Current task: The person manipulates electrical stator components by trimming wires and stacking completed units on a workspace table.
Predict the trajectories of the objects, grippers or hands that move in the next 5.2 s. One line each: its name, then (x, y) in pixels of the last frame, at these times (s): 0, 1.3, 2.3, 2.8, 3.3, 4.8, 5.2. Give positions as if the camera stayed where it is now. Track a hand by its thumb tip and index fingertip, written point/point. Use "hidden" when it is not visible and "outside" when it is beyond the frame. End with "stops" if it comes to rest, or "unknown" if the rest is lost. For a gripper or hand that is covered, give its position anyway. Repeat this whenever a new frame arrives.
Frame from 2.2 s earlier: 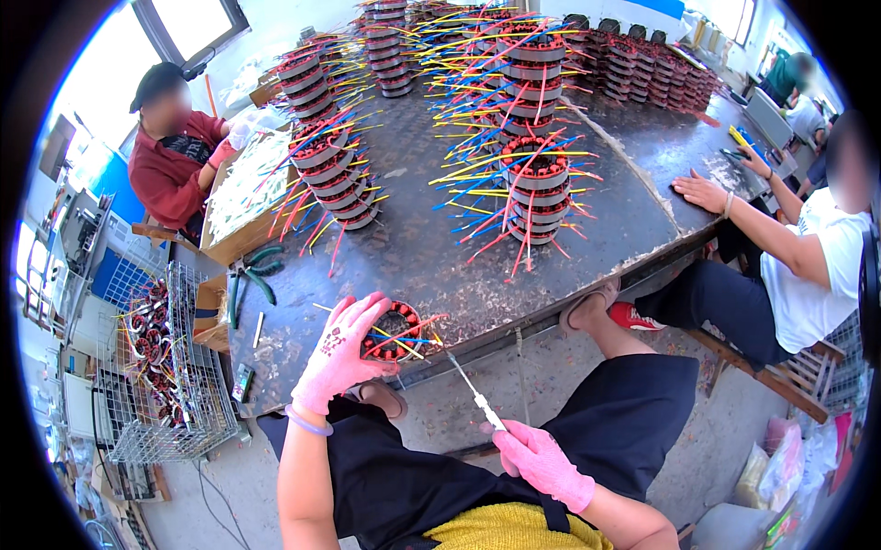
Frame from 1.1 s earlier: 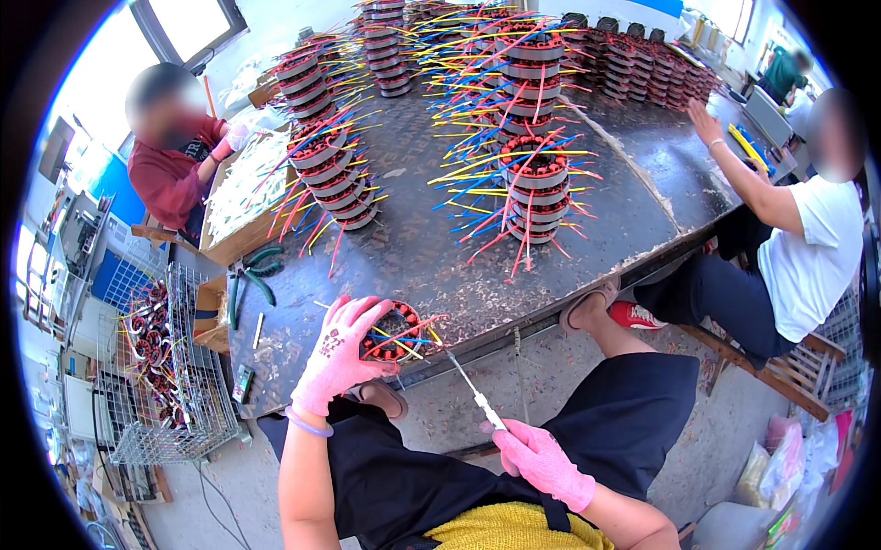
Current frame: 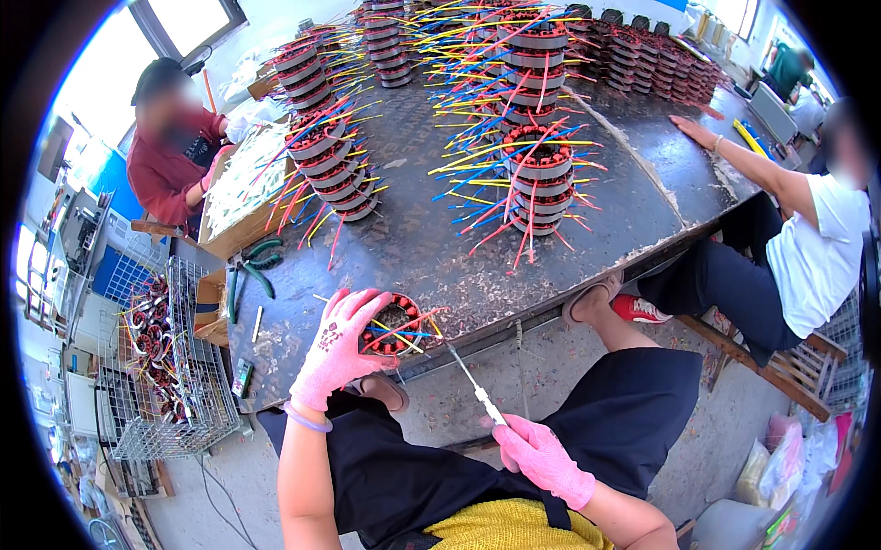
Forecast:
left hand: (393, 365)/(389, 296) (393, 365)/(391, 297) (374, 358)/(379, 297) (387, 366)/(392, 300) stops

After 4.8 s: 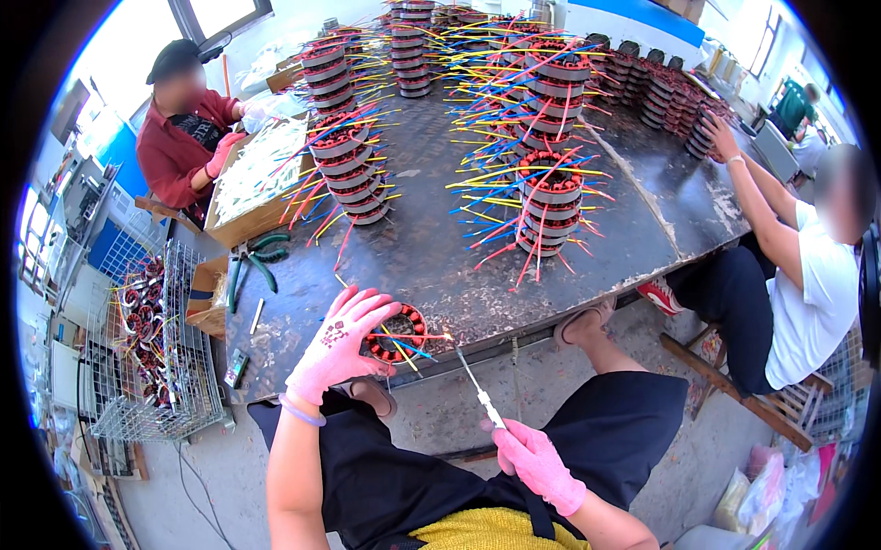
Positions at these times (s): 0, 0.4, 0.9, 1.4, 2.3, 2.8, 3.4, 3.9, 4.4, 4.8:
white-handled gas torch: (486, 401) (486, 402) (485, 402) (485, 400) (483, 399) (483, 399) (484, 399) (482, 399) (484, 399) (521, 397)
right hand: (498, 433)/(481, 428) (498, 434)/(481, 430) (495, 434)/(480, 429) (495, 433)/(478, 427) (495, 432)/(477, 429) (494, 432)/(477, 430) (492, 430)/(477, 426) (491, 431)/(476, 427) (495, 431)/(479, 428) (532, 431)/(511, 425)

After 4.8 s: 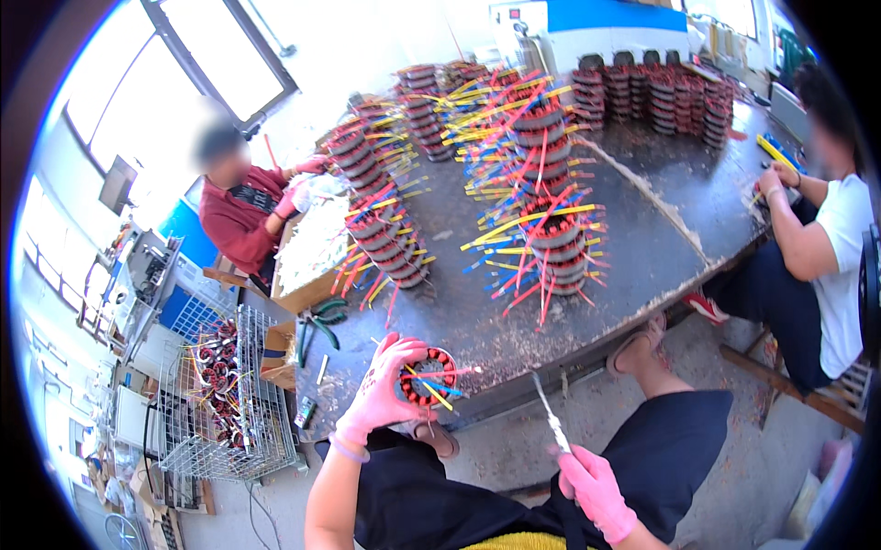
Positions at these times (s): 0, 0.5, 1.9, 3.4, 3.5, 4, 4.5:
white-handled gas torch: (556, 426) (611, 412) (637, 386) (644, 389) (636, 390) (653, 394) (580, 421)
stator with colored lead wires: (425, 379) (444, 409) (368, 210) (369, 200) stops
stator with colored lead wires: (552, 227) (552, 227) (552, 227) (552, 227) (552, 227) (561, 233) (435, 351)
left hand: (436, 416)/(426, 355) (456, 472)/(444, 371) (380, 221)/(358, 191) (495, 228)/(489, 207) (557, 252)/(532, 210) (576, 249)/(539, 190) (459, 383)/(435, 316)
right hand: (565, 457)/(549, 453) (616, 438)/(608, 459) (642, 416)/(638, 445) (643, 420)/(634, 443) (638, 422)/(629, 441) (653, 426)/(644, 449) (587, 452)/(583, 473)

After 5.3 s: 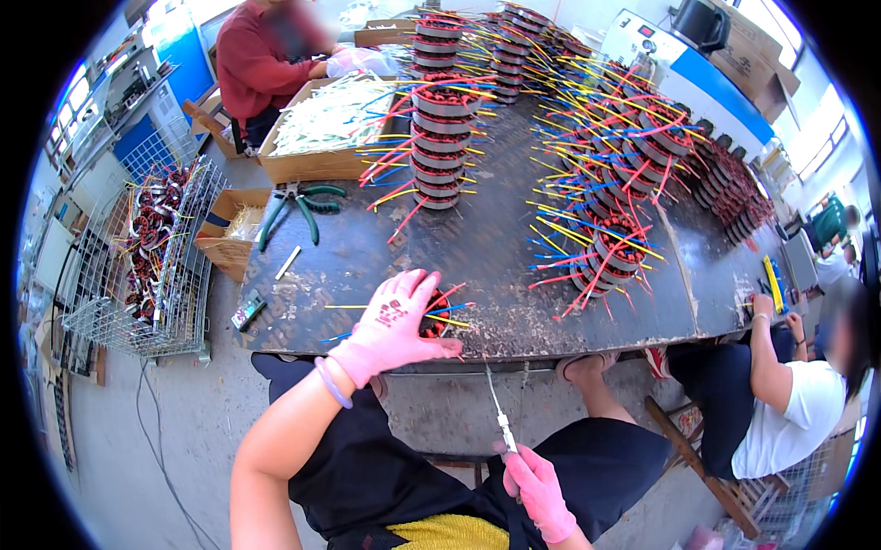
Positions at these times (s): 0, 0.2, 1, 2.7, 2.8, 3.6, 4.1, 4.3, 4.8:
white-handled gas torch: (505, 426) (501, 430) (491, 427) (487, 426) (488, 425) (503, 417) (496, 415) stops
stator with colored lead wires: (423, 315) (423, 313) (429, 316) (427, 315) (430, 313) (406, 310) (415, 312) (416, 311) (405, 309)
left hand: (450, 351)/(432, 273) (428, 352)/(426, 274) (425, 349)/(434, 276) (423, 352)/(427, 276) (425, 352)/(429, 277) (382, 346)/(405, 268) (399, 338)/(417, 278) (398, 340)/(415, 273) (379, 345)/(403, 267)
right hand: (510, 455)/(494, 449) (507, 461)/(491, 454) (498, 457)/(481, 451) (493, 458)/(478, 450) (494, 458)/(478, 450) (505, 442)/(492, 458) (498, 441)/(488, 457) stops

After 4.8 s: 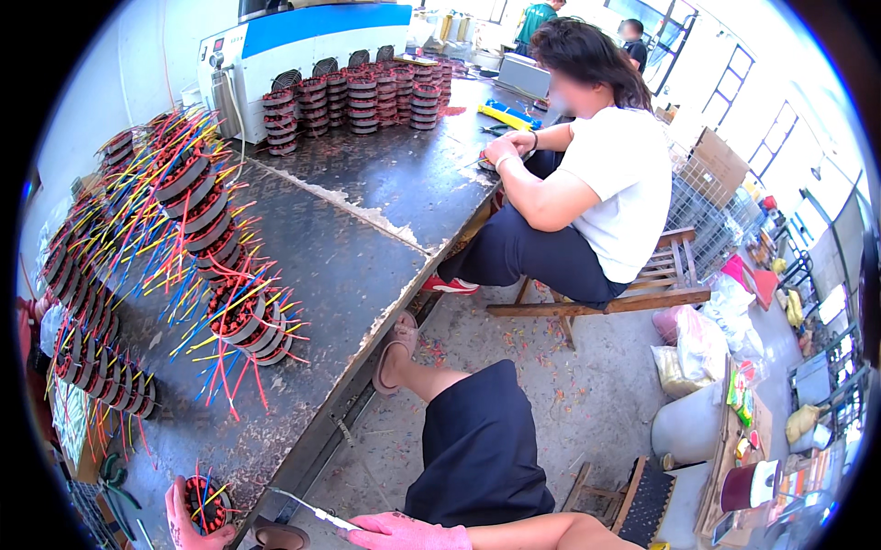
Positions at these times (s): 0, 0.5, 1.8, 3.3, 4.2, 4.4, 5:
left hand: (226, 539)/(176, 478) (235, 531)/(182, 477) (245, 519)/(189, 470) (235, 533)/(179, 478) stops
right hand: (347, 535)/(363, 543) (351, 535)/(358, 542) (361, 537)/(377, 547) (344, 544)/(335, 543) (342, 541)/(346, 548) (343, 543)/(346, 549) (342, 546)/outside

